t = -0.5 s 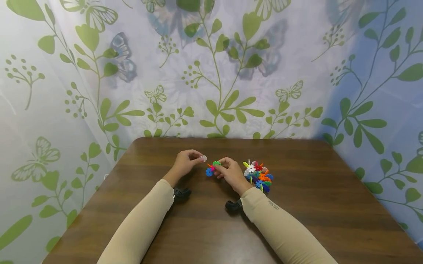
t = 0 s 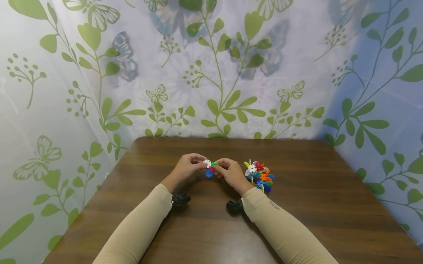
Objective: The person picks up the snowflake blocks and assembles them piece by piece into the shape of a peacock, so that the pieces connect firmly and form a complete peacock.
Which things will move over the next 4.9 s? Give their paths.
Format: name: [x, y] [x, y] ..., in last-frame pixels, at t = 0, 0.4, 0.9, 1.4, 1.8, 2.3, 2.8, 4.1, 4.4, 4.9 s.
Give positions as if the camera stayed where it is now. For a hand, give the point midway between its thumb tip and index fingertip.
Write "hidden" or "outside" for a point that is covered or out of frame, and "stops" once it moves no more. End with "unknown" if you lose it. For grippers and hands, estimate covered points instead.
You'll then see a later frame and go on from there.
white snowflake block: [208, 164] [207, 165] [208, 168] [209, 169] [206, 166] [207, 170] [209, 172] [213, 171] stops
left hand: [210, 163] [210, 164] [210, 166] [212, 168] [208, 163] [213, 171] [215, 171] [209, 171] stops
right hand: [216, 166] [215, 168] [215, 170] [216, 171] [215, 168] [215, 168] [216, 168] [256, 167] stops

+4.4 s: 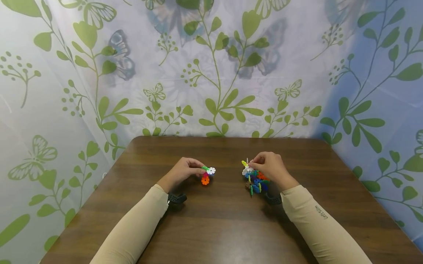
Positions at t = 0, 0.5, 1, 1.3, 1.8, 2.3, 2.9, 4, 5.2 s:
white snowflake block: [211, 171] [211, 171] [212, 172] [211, 172] [212, 171] [211, 171] [212, 171] [217, 173] [225, 173]
small pink, green, blue and orange snowflake block assembly: [206, 175] [207, 176] [207, 176] [207, 176] [207, 176] [207, 176] [207, 176] [212, 178] [220, 179]
large multicolored snowflake block assembly: [255, 178] [255, 179] [255, 180] [255, 180] [252, 179] [246, 182] [249, 185] [240, 177] [236, 175]
left hand: [208, 171] [208, 172] [208, 172] [209, 172] [208, 172] [208, 172] [208, 172] [214, 174] [221, 174]
right hand: [254, 166] [254, 168] [256, 171] [253, 168] [253, 171] [253, 171] [255, 180] [243, 173] [240, 171]

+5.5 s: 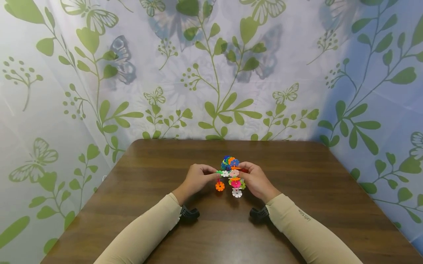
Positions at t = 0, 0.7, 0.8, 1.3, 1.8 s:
small pink, green, blue and orange snowflake block assembly: [221, 180] [222, 181] [222, 182] [223, 180] [230, 182]
large multicolored snowflake block assembly: [235, 175] [235, 177] [235, 177] [234, 173] [228, 169]
left hand: [223, 176] [225, 177] [225, 177] [225, 177] [231, 183]

